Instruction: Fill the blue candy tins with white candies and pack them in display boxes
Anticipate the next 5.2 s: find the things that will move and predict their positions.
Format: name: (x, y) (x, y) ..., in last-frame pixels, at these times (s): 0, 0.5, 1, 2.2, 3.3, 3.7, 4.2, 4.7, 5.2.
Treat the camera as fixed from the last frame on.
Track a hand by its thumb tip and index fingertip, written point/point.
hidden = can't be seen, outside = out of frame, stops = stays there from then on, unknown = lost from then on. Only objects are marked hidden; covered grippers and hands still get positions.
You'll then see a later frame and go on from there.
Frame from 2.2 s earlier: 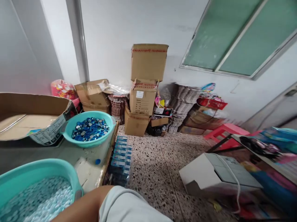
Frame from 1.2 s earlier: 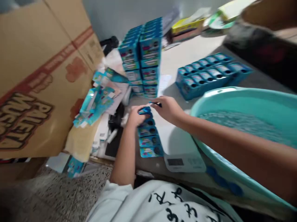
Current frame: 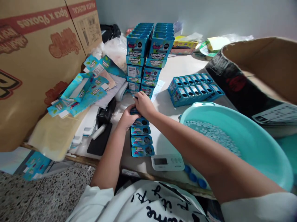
handful of blue round lids: (135, 97) (136, 98) (144, 118) hidden (146, 120) (159, 122) (161, 125) hidden hidden
row of blue candy tins: (141, 134) (142, 134) (142, 138) (136, 133) (139, 132) (145, 131) (151, 135) (146, 130) (144, 128)
left hand: (141, 116)/(138, 105) (139, 115)/(131, 102) (143, 119)/(143, 117) (141, 120)/(129, 102) (142, 120)/(130, 106) (153, 126)/(150, 112) (152, 127)/(155, 123) (146, 138)/(150, 132) (145, 139)/(148, 134)
right hand: (134, 98)/(132, 100) (134, 98)/(132, 100) (147, 121)/(144, 124) (150, 114)/(145, 114) (144, 123)/(143, 118) (156, 100)/(151, 110) (158, 111)/(153, 118) (147, 122)/(148, 123) (143, 126)/(145, 120)

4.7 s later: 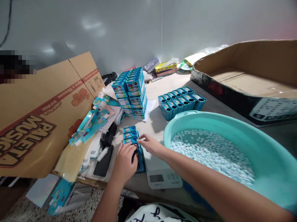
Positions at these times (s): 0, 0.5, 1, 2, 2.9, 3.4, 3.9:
left hand: (135, 154)/(139, 148) (134, 155)/(138, 150) (132, 148)/(124, 138) (136, 149)/(138, 145) (131, 156)/(133, 155) (133, 159)/(135, 160) (131, 154)/(123, 142)
right hand: (137, 140)/(138, 140) (134, 144)/(137, 139) (137, 148)/(137, 148) (137, 135)/(129, 134) (134, 138)/(136, 144) (136, 153)/(139, 155) (138, 155)/(143, 151)

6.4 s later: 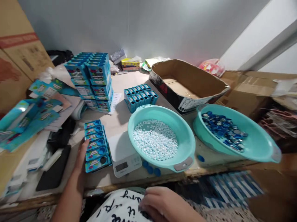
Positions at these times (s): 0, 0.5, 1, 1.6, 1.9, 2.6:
blue round lid: (145, 165) (145, 163) (110, 169) (104, 160) (104, 160) (107, 159)
left hand: (90, 136)/(92, 136) (83, 142)/(89, 137) (76, 155)/(76, 151) (100, 164)/(102, 159) (104, 162)/(104, 157) (102, 162)/(103, 159)
right hand: (150, 198)/(147, 205) (151, 169)/(142, 163) (118, 173)/(110, 174) (107, 169)/(104, 166) (111, 164)/(104, 164) (134, 167)/(123, 173)

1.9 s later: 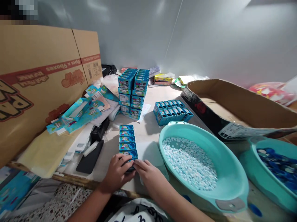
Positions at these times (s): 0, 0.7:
right hand: (138, 173)/(132, 170) (164, 185)/(151, 187)

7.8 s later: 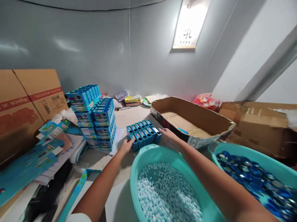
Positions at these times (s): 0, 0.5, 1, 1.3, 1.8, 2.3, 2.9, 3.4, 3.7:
row of blue candy tins: (146, 138) (134, 144) (124, 155) stops
blue candy tin: (134, 143) (123, 150) (108, 164) (100, 165) (116, 191) stops
handful of white candies: hidden hidden hidden hidden hidden (143, 194) (148, 197) (150, 184) (150, 183)
left hand: (134, 140)/(132, 140) (126, 145)/(126, 152) (112, 163)/(103, 149) (108, 171)/(98, 148) (122, 208)/(105, 170) (69, 193)/(76, 184) (85, 180)/(85, 175) (90, 182)/(92, 179) (90, 182)/(92, 179)
right hand: (160, 129)/(161, 132) (138, 136)/(143, 136) unknown

